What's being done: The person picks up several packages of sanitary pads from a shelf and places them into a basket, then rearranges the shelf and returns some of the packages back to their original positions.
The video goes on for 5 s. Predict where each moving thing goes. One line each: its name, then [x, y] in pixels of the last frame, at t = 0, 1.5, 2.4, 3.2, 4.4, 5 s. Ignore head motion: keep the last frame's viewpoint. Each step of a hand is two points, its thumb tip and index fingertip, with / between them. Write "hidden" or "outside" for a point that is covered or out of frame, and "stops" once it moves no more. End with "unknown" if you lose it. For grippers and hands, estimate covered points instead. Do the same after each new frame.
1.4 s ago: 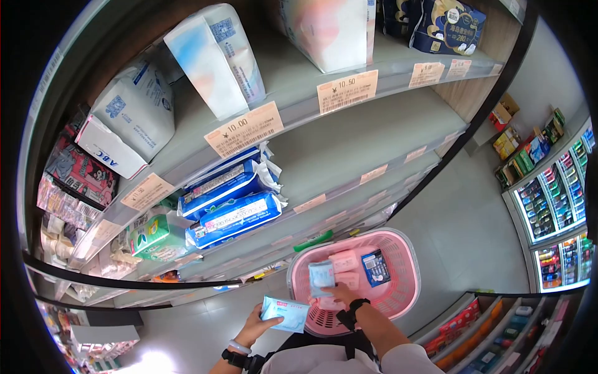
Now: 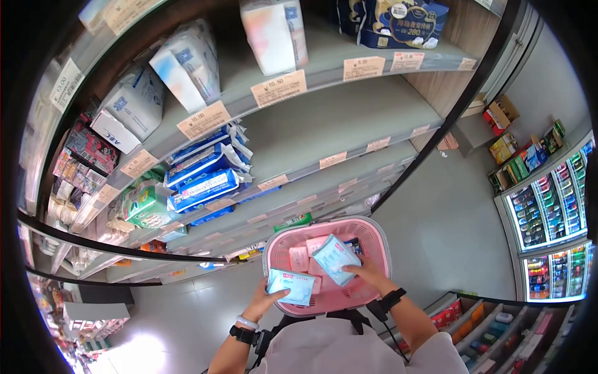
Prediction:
light blue sanitary pad pack: [336, 260] [363, 245] [350, 253] [346, 264] [333, 275] [339, 189]
light blue sanitary pad pack: [291, 287] [289, 301] [298, 289] [295, 292] [290, 267] [290, 278]
left hand: [289, 291]/[276, 277] [287, 305]/[274, 295] [296, 292]/[280, 281] [292, 296]/[277, 284] [298, 283]/[282, 260] unknown
right hand: [344, 268]/[349, 262] [367, 252]/[377, 244] [368, 260]/[366, 260] [370, 269]/[364, 269] [360, 276]/[351, 274] [368, 207]/[375, 166]

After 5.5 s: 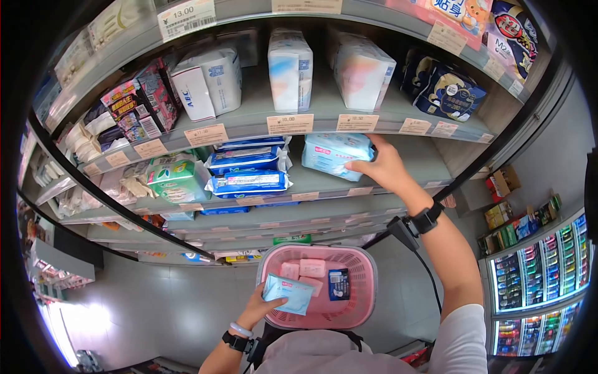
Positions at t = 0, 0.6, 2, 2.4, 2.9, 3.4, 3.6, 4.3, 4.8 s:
light blue sanitary pad pack: [336, 155] [336, 156] [359, 164] [360, 164] [380, 155] stops
light blue sanitary pad pack: [288, 295] [289, 298] [294, 301] [296, 296] [360, 254] [443, 172] [423, 148] hidden hidden
left hand: [286, 300]/[274, 284] [287, 304]/[272, 288] [294, 307]/[279, 293] [296, 302]/[281, 287] [349, 271]/[333, 239] [386, 198]/[377, 156] [375, 183]/[379, 147] [358, 169]/[360, 142] [363, 172]/[364, 142]
right hand: [350, 167]/[359, 131] [348, 171]/[353, 135] [378, 180]/[371, 143] [379, 184]/[372, 145] [389, 262]/[385, 224] [449, 191]/[452, 169] [424, 153]/[431, 136] [380, 130]/[380, 120] [381, 129]/[382, 121]

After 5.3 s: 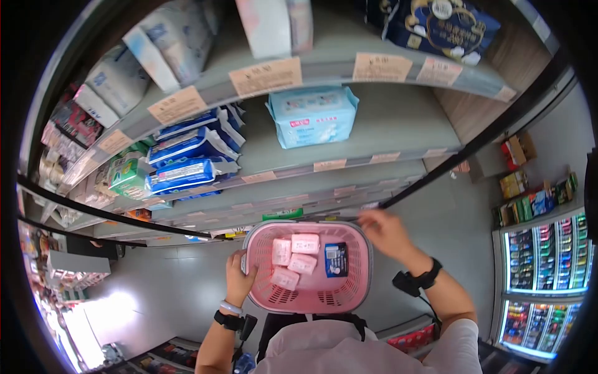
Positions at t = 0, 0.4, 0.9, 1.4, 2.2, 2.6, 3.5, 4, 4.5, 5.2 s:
pink sanitary pad pack: [302, 264] [302, 264] [303, 261] [282, 277] [260, 270] [239, 272] [255, 279] [286, 294] [287, 298] [274, 291]
pink sanitary pad pack: [285, 278] [285, 278] [285, 278] hidden hidden [284, 276] [293, 273] [310, 283] [317, 296] [307, 297]
left hand: [256, 268]/[247, 252] [257, 280]/[239, 262] [257, 278]/[245, 255] [275, 272]/[278, 258] [252, 275]/[258, 257] [232, 274]/[235, 263] [243, 276]/[251, 269] [269, 288]/[284, 282] [269, 289]/[287, 283] [256, 280]/[279, 277]
right hand: [366, 227]/[360, 214] [311, 270]/[309, 260] [311, 270]/[318, 260] [294, 283]/[292, 277] [274, 270]/[273, 265] [291, 283]/[296, 267] [294, 287]/[302, 274] [310, 295]/[310, 290] [328, 291]/[326, 290] [315, 291]/[315, 283]

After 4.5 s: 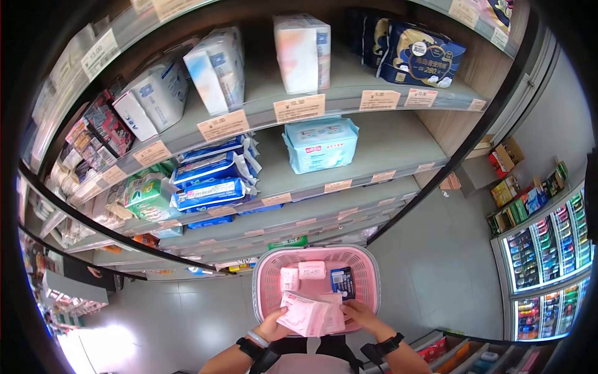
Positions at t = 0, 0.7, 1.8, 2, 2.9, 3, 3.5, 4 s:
pink sanitary pad pack: [304, 314] [292, 308] [293, 301] [305, 294] [365, 275] [358, 276] [332, 275] [326, 267]
pink sanitary pad pack: [332, 312] [323, 313] [325, 310] [339, 299] [407, 286] [401, 286] [378, 287] [372, 269]
left hand: [285, 308]/[301, 303] [273, 300]/[293, 297] [270, 290]/[299, 288] [282, 287]/[313, 283] [344, 283]/[377, 269] [340, 284]/[371, 270] [304, 281]/[344, 267] [303, 278]/[336, 258]
right hand: [342, 306]/[338, 308] [330, 306]/[328, 301] [335, 301]/[331, 294] [350, 294]/[343, 291] [426, 280]/[409, 267] [419, 281]/[403, 268] [393, 283]/[383, 270] [386, 261]/[375, 253]

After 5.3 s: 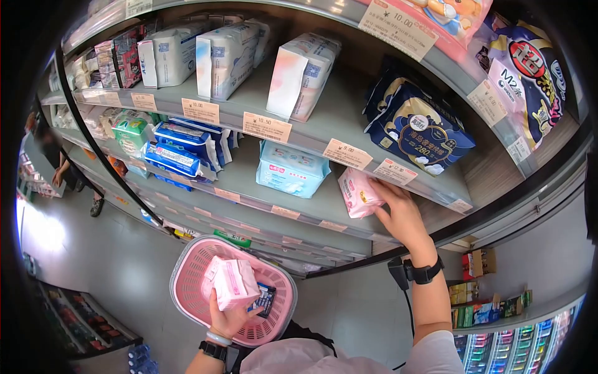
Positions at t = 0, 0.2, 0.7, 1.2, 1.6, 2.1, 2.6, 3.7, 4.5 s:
pink sanitary pad pack: [236, 283] [239, 284] [244, 288] [248, 292] [291, 295] [381, 251] [405, 192] [400, 201] [355, 177]
pink sanitary pad pack: [360, 193] [357, 195] [352, 186] [354, 187] [360, 189] [360, 189] [357, 180] [366, 133] [366, 133]
right hand: [377, 210]/[374, 181] [371, 192]/[374, 173] [365, 197]/[373, 166] [366, 198]/[375, 174] [346, 268]/[350, 232] [389, 278]/[404, 236] [409, 195]/[424, 176] [406, 215]/[423, 188] [365, 198]/[363, 159]

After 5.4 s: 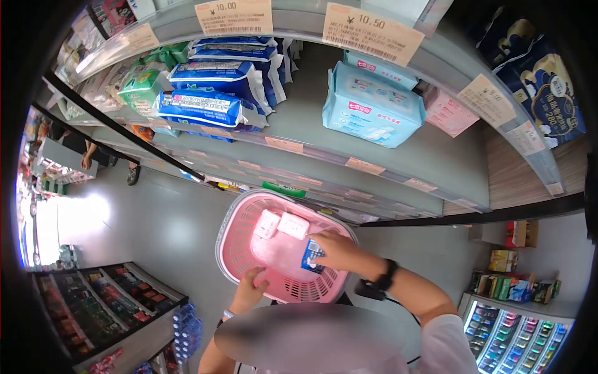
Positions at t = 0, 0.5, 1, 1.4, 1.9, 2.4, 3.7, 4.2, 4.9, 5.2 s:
pink sanitary pad pack: [293, 225] [289, 224] [263, 279] [233, 287] [223, 284] [301, 292] [326, 279] [329, 280] [369, 278] [376, 278]
pink sanitary pad pack: [266, 224] [266, 224] [266, 224] [269, 223] [273, 237] [329, 257] [442, 144] [441, 139] stops
left hand: [267, 282]/[263, 269] [255, 291]/[251, 279] [258, 283]/[247, 255] [229, 291]/[224, 276] [213, 285]/[217, 275] [277, 288]/[296, 273] [303, 283]/[316, 264] [309, 285]/[318, 266] [362, 285]/[355, 259] [366, 284]/[359, 259]
right hand: [316, 259]/[309, 235] [295, 230]/[299, 217] [276, 287]/[272, 262] [257, 231]/[280, 222] [276, 239]/[284, 231] [332, 286]/[336, 247] [460, 169]/[462, 134] [463, 155]/[462, 131] [383, 292]/[387, 251] [387, 287]/[389, 249]

